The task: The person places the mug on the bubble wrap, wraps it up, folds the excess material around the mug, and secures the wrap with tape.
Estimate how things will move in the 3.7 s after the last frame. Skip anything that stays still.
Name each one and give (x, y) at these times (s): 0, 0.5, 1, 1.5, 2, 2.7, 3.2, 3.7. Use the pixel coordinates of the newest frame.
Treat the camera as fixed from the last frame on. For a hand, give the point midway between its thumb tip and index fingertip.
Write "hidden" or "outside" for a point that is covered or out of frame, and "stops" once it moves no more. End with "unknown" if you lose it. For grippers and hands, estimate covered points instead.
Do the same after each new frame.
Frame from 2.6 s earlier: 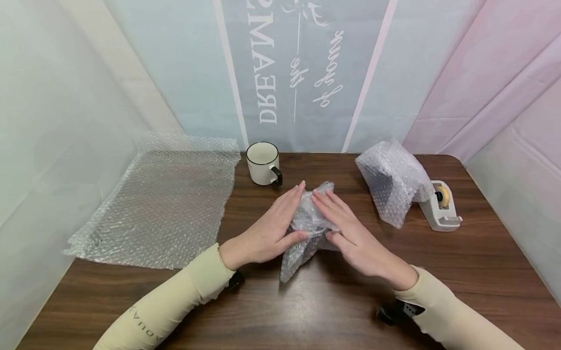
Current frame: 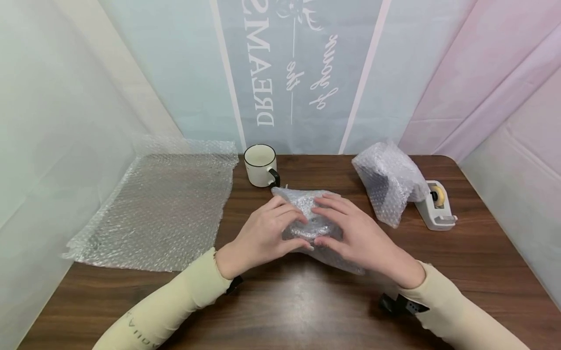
right hand: (318, 227) (318, 233) (320, 233) (323, 236) (381, 206) (453, 201) (451, 209) (450, 213)

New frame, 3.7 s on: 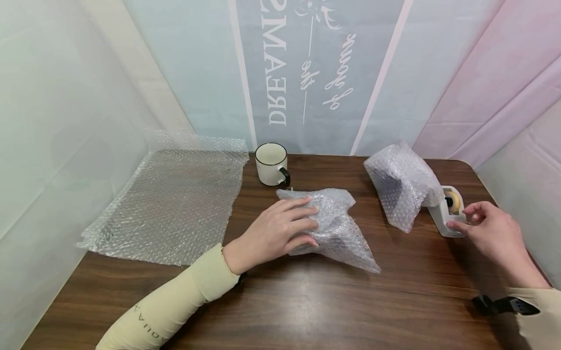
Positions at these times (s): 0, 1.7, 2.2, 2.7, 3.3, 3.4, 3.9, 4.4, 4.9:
piece of clear tape: hidden (460, 237) (426, 241) (363, 221) (335, 209) (334, 209) (336, 209) hidden hidden
right hand: (465, 219) (473, 247) (421, 231) (359, 211) (337, 209) (337, 210) (344, 212) (349, 215) (355, 216)

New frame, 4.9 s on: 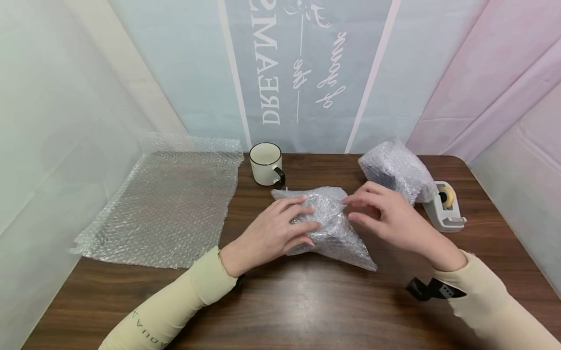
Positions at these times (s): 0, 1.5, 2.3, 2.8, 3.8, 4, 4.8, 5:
bubble-wrapped mug bundle: (323, 222) (322, 223) (320, 215) (327, 195) (326, 184) (328, 184) stops
left hand: (322, 238) (314, 233) (319, 226) (328, 202) (315, 189) (299, 189) (202, 217) (205, 227)
right hand: (349, 214) (338, 222) (328, 230) (337, 206) (342, 193) (349, 197) (378, 221) (377, 221)

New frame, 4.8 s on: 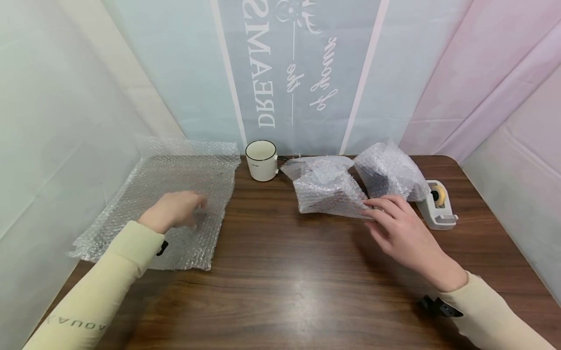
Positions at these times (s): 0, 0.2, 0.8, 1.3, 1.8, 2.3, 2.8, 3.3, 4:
clear bubble wrap sheet: (165, 206) (162, 213) (182, 240) (215, 252) (236, 258) (260, 273) (278, 276) (301, 273) (305, 273)
left hand: (199, 218) (202, 229) (232, 233) (268, 226) (286, 225) (263, 222) (259, 232) (271, 236) unknown
right hand: (370, 219) (369, 219) (364, 220) (329, 248) (307, 267) (330, 262) (349, 264) (370, 261) unknown

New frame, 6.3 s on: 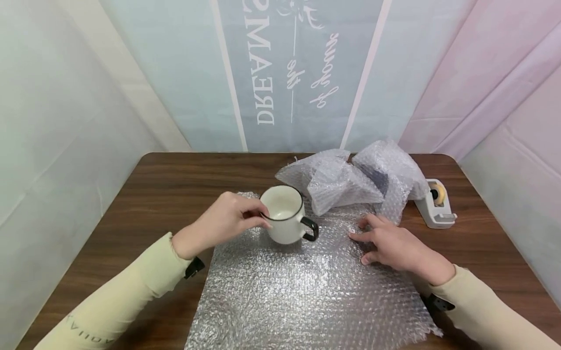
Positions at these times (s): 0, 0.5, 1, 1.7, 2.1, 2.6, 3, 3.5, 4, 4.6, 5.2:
white mug with black handle: (284, 215) (303, 242) (309, 250) stops
clear bubble wrap sheet: (304, 271) (304, 271) (304, 271) (304, 271) (306, 282) (304, 282) (305, 287) (305, 286) (301, 280) stops
left hand: (272, 224) (291, 252) (297, 262) (240, 196) (243, 207) (256, 223) (258, 218) (254, 203) (257, 194) (292, 230) (302, 261)

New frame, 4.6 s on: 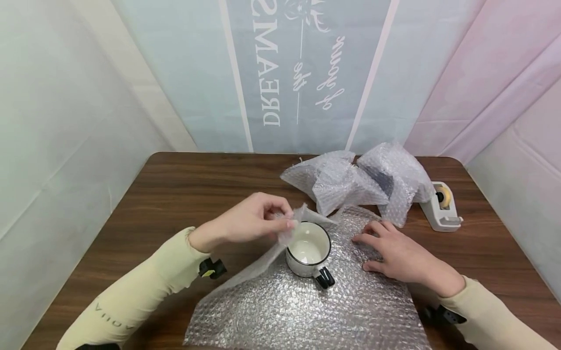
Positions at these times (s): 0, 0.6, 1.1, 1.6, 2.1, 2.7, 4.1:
left hand: (297, 230) (306, 260) (297, 258) (300, 262) stops
right hand: (362, 256) (363, 256) (387, 268) (402, 313) (387, 289) (325, 244) (381, 226)

